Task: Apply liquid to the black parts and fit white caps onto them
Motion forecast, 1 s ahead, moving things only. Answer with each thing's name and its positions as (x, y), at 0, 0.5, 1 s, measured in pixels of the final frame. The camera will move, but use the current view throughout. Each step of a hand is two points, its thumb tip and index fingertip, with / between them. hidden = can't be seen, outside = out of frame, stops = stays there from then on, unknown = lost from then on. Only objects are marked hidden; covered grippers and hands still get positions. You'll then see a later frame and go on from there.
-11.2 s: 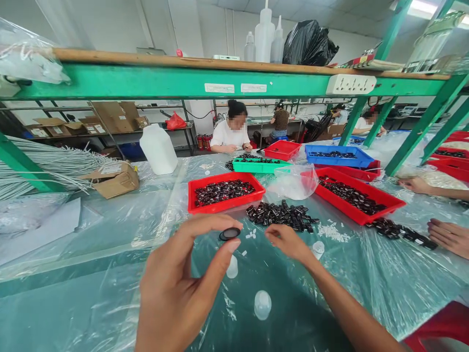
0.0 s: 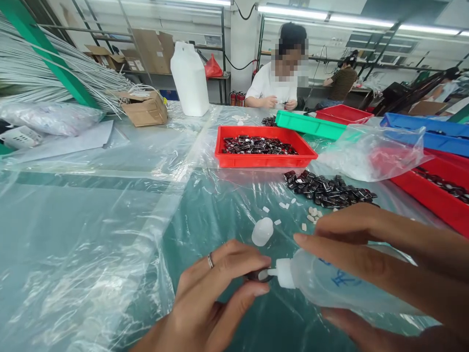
translucent squeeze bottle: (348, 279) (341, 264) (333, 250)
left hand: (261, 282)/(273, 264) (263, 286)/(275, 270) (275, 288)/(266, 261)

